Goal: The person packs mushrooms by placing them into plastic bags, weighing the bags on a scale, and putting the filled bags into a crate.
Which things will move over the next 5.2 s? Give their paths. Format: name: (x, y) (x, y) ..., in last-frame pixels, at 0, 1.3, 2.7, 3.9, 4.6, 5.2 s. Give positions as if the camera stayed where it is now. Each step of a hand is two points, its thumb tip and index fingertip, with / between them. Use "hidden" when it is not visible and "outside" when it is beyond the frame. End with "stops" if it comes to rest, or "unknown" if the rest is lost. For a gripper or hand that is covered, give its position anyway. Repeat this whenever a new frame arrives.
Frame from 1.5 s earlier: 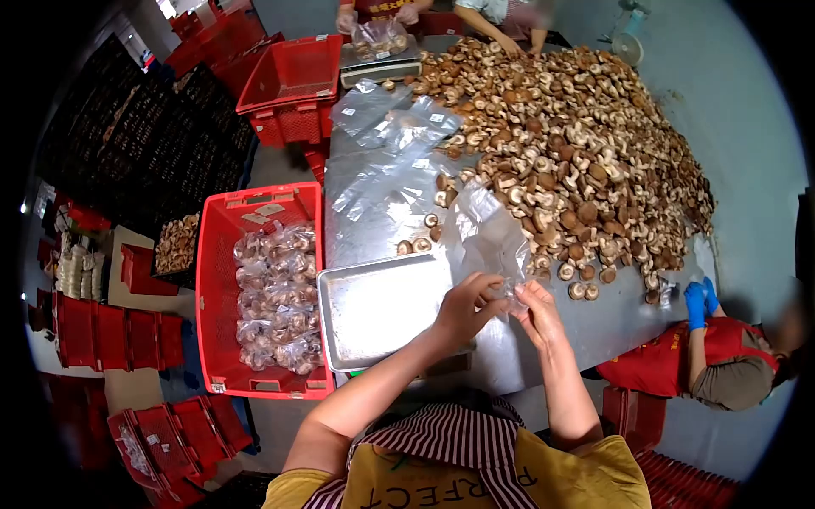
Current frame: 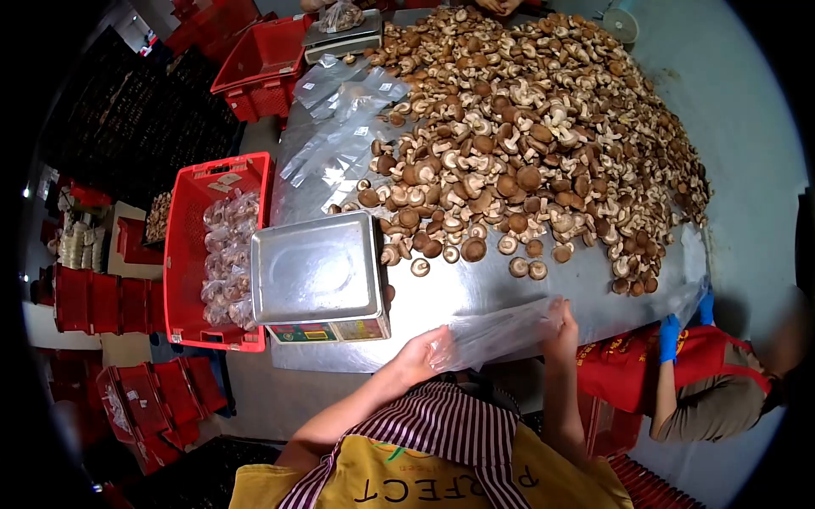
clear plastic mushroom bag: (499, 333) (475, 215) (474, 261) (302, 268) (268, 280) (305, 270)
left hand: (440, 326)/(439, 341) (438, 183)/(445, 194) (438, 248)/(441, 249) (246, 275)/(244, 266) (220, 281)/(218, 265) (235, 263)/(240, 268)
right hand: (567, 303)/(551, 300) (519, 200)/(508, 202) (516, 246)/(507, 242) (337, 255)/(333, 250) (322, 232)/(328, 219) (342, 258)/(344, 247)

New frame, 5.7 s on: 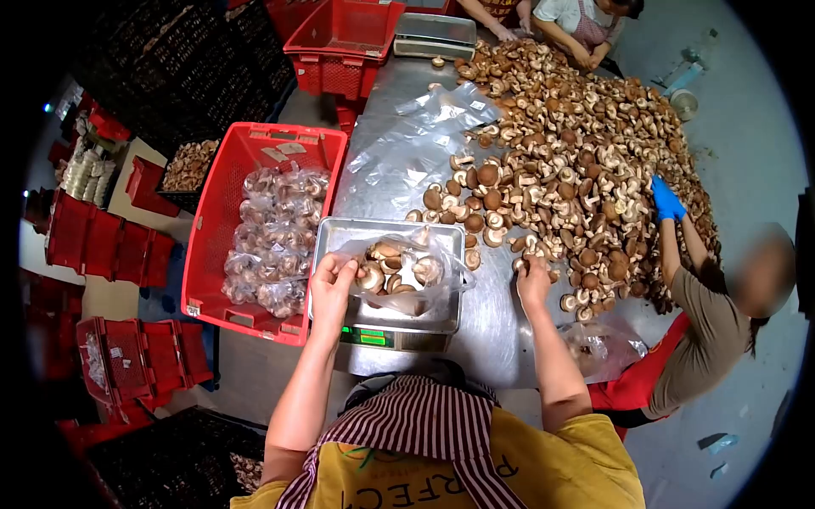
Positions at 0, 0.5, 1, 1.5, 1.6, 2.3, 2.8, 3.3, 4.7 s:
left hand: (354, 262)/(358, 264) (356, 260)/(360, 261) (359, 259)/(365, 254) (363, 263)/(369, 256) (365, 263)/(373, 256) (352, 268)/(354, 254) (300, 272)/(303, 260) (295, 284)/(295, 273) (365, 276)/(347, 246)
right hand: (525, 267)/(527, 260) (501, 234)/(508, 231) (501, 237)/(503, 240) (482, 240)/(498, 228) (498, 222)/(505, 212) (445, 264)/(440, 245) (508, 270)/(506, 260) (515, 262)/(512, 256) (429, 271)/(432, 248)

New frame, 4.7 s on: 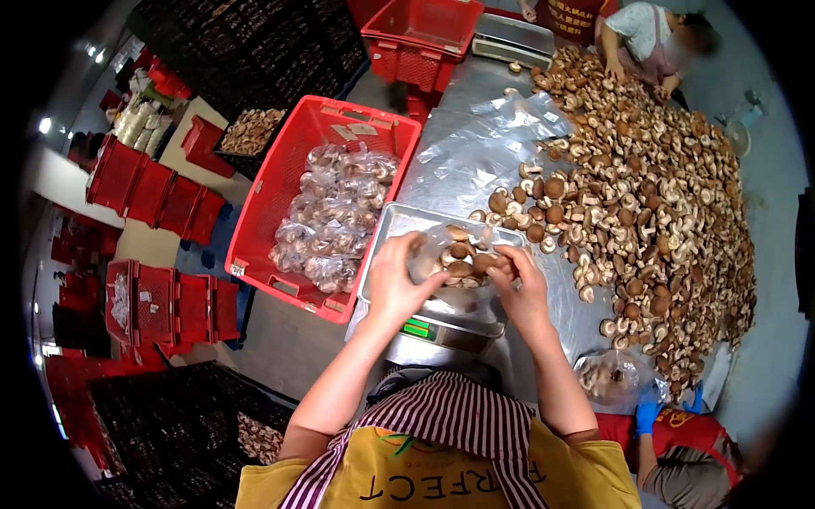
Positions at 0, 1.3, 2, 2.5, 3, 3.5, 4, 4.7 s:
clear plastic mushroom bag: (458, 258) (448, 280) (435, 285) (439, 284) (439, 277) (438, 281) (386, 267) (284, 266)
left hand: (430, 266)/(418, 234) (383, 294)/(384, 299) (380, 292)/(386, 289) (403, 276)/(408, 271) (405, 242)/(407, 255) (401, 243)/(411, 234) (368, 267)/(359, 227) (283, 246)/(287, 241)
right hand: (492, 273)/(499, 250) (507, 307)/(501, 295) (494, 296)/(485, 289) (456, 292)/(455, 289) (451, 284)/(442, 280) (431, 324)/(431, 319) (335, 300)/(326, 288) (578, 303)/(577, 296)

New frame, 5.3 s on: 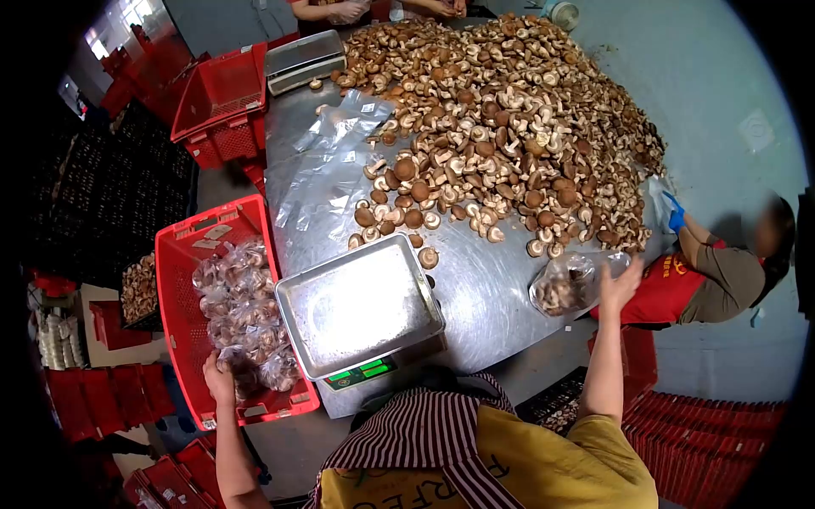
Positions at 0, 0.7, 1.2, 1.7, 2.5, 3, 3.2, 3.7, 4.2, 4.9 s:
clear plastic mushroom bag: (570, 284) (499, 308) (342, 326) (342, 326) (335, 338) (341, 329) (327, 340) (318, 358) (318, 358) (329, 360)
left hand: (223, 365)/(217, 352) (261, 361)/(257, 349) (288, 367)/(274, 347) (275, 370)/(262, 350) (285, 370)/(292, 364) (289, 369)/(296, 364) (286, 371)/(289, 358) (267, 373)/(260, 356) (274, 367)/(258, 344) (290, 371)/(296, 363)
right hand: (604, 265)/(636, 253) (600, 260)/(584, 242) (414, 303)/(404, 297) (422, 323)/(406, 303) (368, 333)/(354, 300) (340, 331)/(321, 303) (336, 332)/(319, 302) (460, 241)/(471, 228) (441, 228)/(460, 194) (401, 317)/(397, 322)

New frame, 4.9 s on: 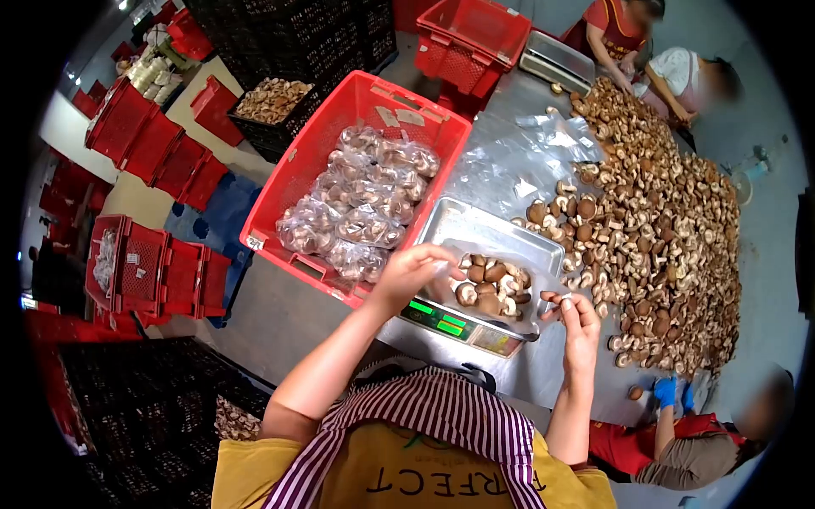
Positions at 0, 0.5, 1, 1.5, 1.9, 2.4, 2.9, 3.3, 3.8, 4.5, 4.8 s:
clear plastic mushroom bag: (490, 286) (490, 284) (469, 287) (468, 279) (469, 279) (466, 269) (442, 257) (324, 200) (350, 184) (329, 192) (329, 192)
left hand: (439, 266)/(449, 266) (428, 277)/(446, 247) (480, 297)/(503, 274) (456, 241)/(454, 243) (452, 221)/(452, 229) (440, 203)/(449, 203) (447, 255)/(458, 242) (326, 167)/(335, 162) (328, 204)/(330, 189) (363, 234)/(366, 228) (363, 247)/(366, 241)
right hand: (565, 301)/(557, 303) (555, 297)/(550, 294) (518, 280)/(505, 262) (498, 287)/(503, 293) (506, 284)/(499, 293) (491, 292)/(495, 291) (443, 273)/(442, 259) (516, 271)/(517, 256) (578, 323)/(577, 319) (578, 260)/(575, 257) (559, 194)/(557, 177)

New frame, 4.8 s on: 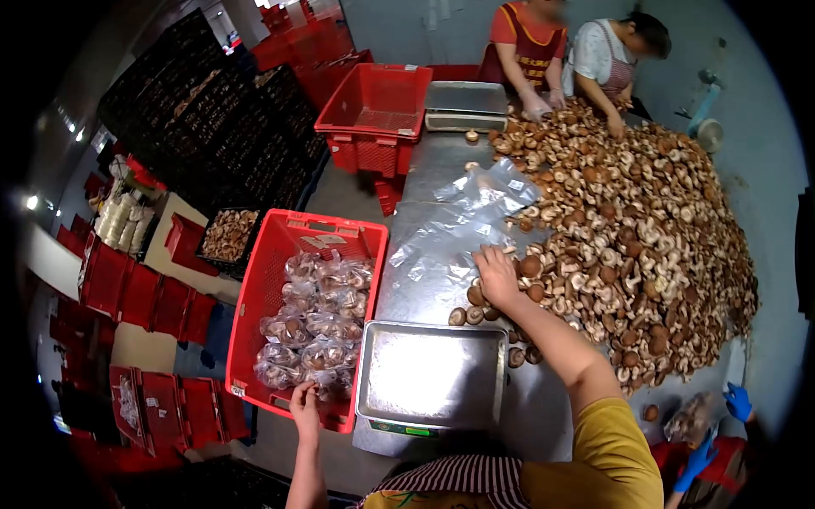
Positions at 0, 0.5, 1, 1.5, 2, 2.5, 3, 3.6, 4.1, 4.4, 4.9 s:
clear plastic bag with label: (446, 248) (458, 218) (513, 370) (532, 452) (546, 457) (583, 446) (589, 430) (587, 411) (593, 322) (590, 358) (593, 403)
left hand: (311, 389)/(313, 383) (353, 372)/(357, 365) (464, 382)/(471, 381) (513, 423)/(508, 434) (549, 436)/(549, 443) (564, 432)/(566, 430) (513, 436)/(506, 444) (566, 400)/(561, 399) (585, 302)/(583, 299) (580, 345)/(579, 342) (565, 393)/(571, 387)
right hand: (484, 274)/(477, 257) (491, 229)/(489, 223) (525, 429)/(520, 421) (557, 446)/(554, 442) (551, 456)/(551, 452) (581, 436)/(579, 438) (640, 389)/(637, 395) (620, 360)/(617, 353) (621, 301)/(627, 282) (596, 338)/(601, 317) (656, 300)/(669, 284)

